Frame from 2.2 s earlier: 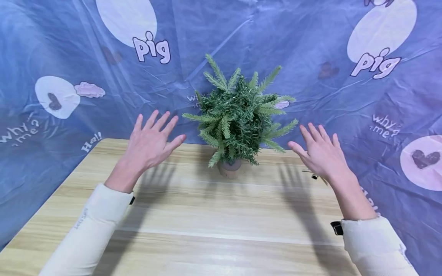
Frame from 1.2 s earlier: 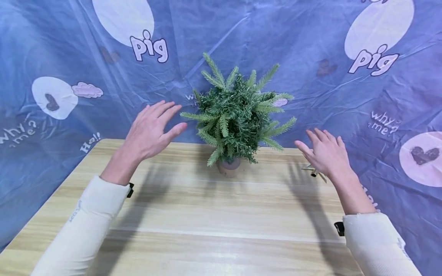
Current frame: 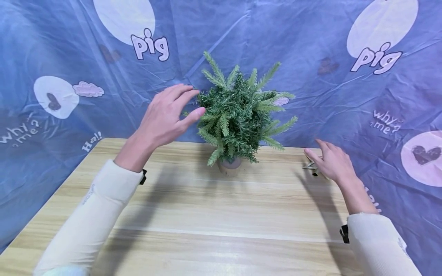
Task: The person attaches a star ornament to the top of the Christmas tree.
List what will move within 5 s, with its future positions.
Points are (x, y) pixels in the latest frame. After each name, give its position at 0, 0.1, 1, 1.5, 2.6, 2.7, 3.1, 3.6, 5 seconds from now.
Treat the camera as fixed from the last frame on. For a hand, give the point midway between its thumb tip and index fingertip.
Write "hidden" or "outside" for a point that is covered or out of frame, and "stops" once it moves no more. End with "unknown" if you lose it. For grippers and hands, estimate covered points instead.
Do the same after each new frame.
left hand: (205, 100) (208, 100) (230, 91) (239, 85) (241, 98) (241, 98) (238, 100) (238, 101) unknown
right hand: (318, 144) (319, 144) (324, 148) (325, 150) (328, 154) (328, 155) (331, 161) (333, 165) (338, 172)

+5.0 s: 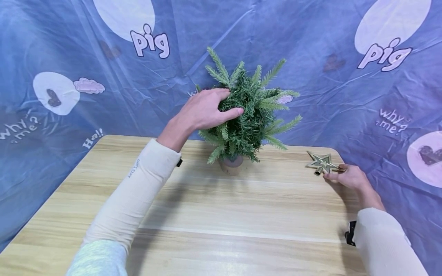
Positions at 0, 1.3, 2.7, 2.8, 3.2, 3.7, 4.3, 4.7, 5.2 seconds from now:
gold star tree topper: (322, 163) (320, 157) (318, 151) (319, 151) (318, 148) (318, 144) (316, 138) (316, 132) (318, 125)
right hand: (341, 171) (337, 163) (336, 157) (336, 156) (336, 153) (335, 150) (335, 144) (335, 139) (337, 131)

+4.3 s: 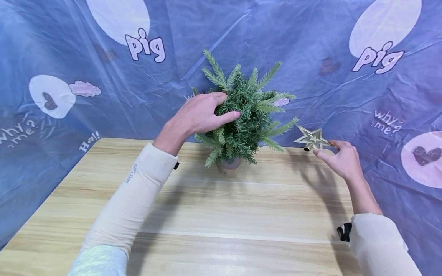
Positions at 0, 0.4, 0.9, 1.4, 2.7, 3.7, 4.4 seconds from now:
gold star tree topper: (312, 140) (312, 134) (314, 126) (314, 119) (310, 95) (309, 82) (306, 73)
right hand: (331, 145) (331, 140) (333, 133) (333, 125) (329, 99) (328, 88) (325, 78)

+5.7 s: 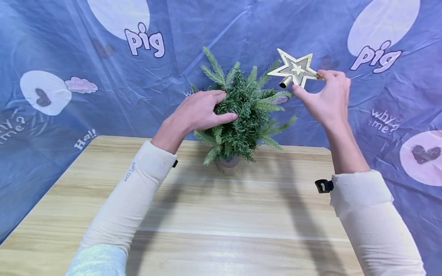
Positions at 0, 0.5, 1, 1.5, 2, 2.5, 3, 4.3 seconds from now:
gold star tree topper: (296, 69) (291, 66) (288, 61) (281, 60) (274, 58) (269, 54) (262, 53) (253, 53)
right hand: (314, 76) (308, 72) (305, 69) (298, 67) (291, 65) (285, 61) (279, 59) (269, 61)

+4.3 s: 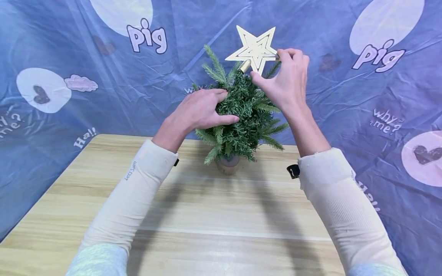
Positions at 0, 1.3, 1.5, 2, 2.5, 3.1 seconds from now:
gold star tree topper: (254, 51) (251, 53) (250, 52) (244, 52) stops
right hand: (270, 59) (267, 64) (267, 64) (263, 62) (262, 58) (261, 54)

